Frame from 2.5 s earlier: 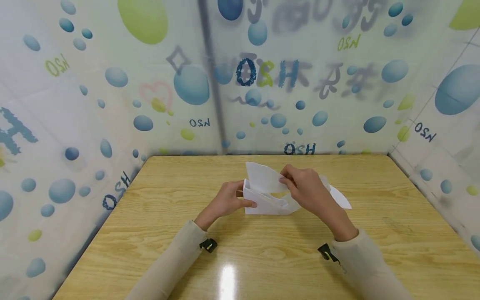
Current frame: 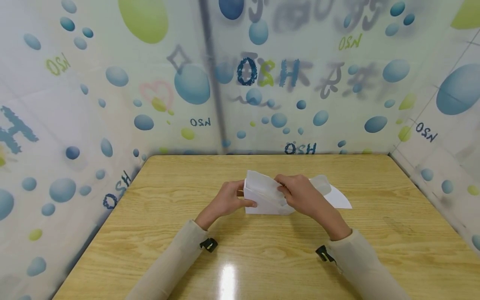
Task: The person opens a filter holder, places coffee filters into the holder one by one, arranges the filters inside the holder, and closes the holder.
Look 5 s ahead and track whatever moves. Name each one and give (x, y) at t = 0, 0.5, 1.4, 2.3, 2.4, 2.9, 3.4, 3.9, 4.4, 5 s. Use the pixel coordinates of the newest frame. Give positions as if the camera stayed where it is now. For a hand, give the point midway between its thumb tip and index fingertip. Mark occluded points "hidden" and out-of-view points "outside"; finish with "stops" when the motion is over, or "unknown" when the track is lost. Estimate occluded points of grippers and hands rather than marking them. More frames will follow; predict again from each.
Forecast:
white paper coffee filter: (263, 186) (262, 187) (262, 188) (261, 190) (261, 190) (260, 192) stops
right hand: (272, 188) (272, 190) (271, 191) (270, 194) (269, 194) (269, 196) (268, 198) stops

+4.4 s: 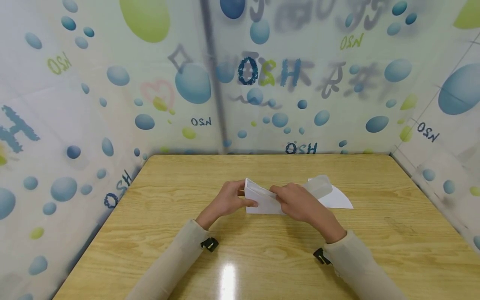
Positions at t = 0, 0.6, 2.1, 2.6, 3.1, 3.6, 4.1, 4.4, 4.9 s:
right hand: (270, 198) (267, 200) (267, 201) (271, 201) (272, 202) (272, 201) (272, 197) (277, 191) (289, 177)

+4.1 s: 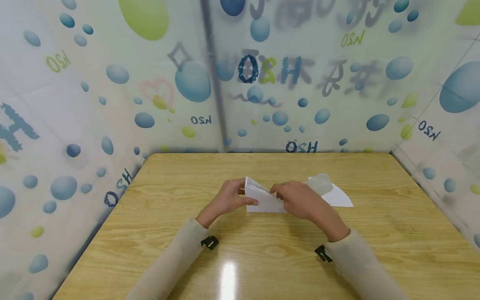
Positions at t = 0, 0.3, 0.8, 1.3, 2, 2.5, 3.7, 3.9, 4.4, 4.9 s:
right hand: (272, 195) (277, 190) (290, 175) (314, 159) (332, 160) (338, 169) (337, 191) stops

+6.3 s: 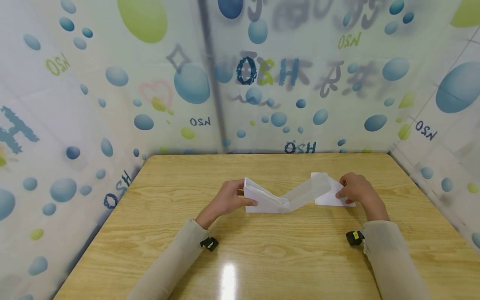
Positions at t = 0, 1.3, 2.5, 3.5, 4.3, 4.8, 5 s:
white paper coffee filter: (330, 191) (332, 181) (333, 165) (330, 155) (324, 154) (316, 157) (312, 158)
right hand: (334, 193) (341, 178) (347, 166) (344, 156) (339, 154) (329, 159) (326, 160)

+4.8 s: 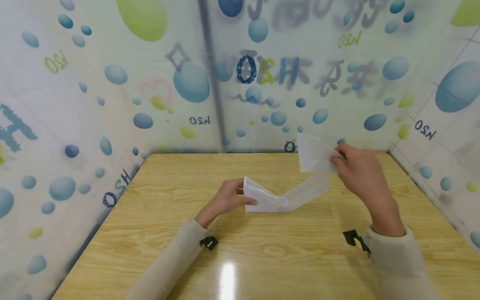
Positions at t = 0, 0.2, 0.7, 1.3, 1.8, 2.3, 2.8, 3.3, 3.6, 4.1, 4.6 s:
white paper coffee filter: (316, 156) (312, 157) (306, 156) (300, 159) (296, 161) (290, 164) (284, 167) (278, 169) (274, 171) (271, 174) (266, 177)
right hand: (329, 158) (325, 159) (319, 162) (312, 163) (307, 166) (302, 169) (296, 170) (290, 173) (286, 176) (281, 178) (277, 181)

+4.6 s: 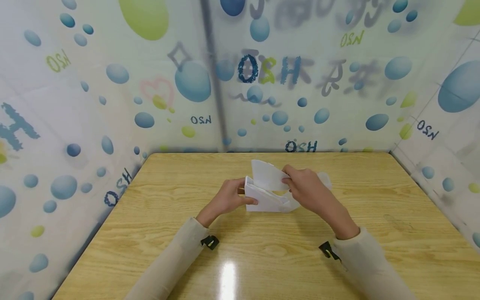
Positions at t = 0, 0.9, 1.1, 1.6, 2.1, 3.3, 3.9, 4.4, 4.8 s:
white paper coffee filter: (268, 177) (263, 182) (262, 183) (262, 182) (262, 183) (261, 187) stops
right hand: (278, 180) (273, 185) (273, 185) (271, 186) (271, 187) (271, 188) (271, 190) stops

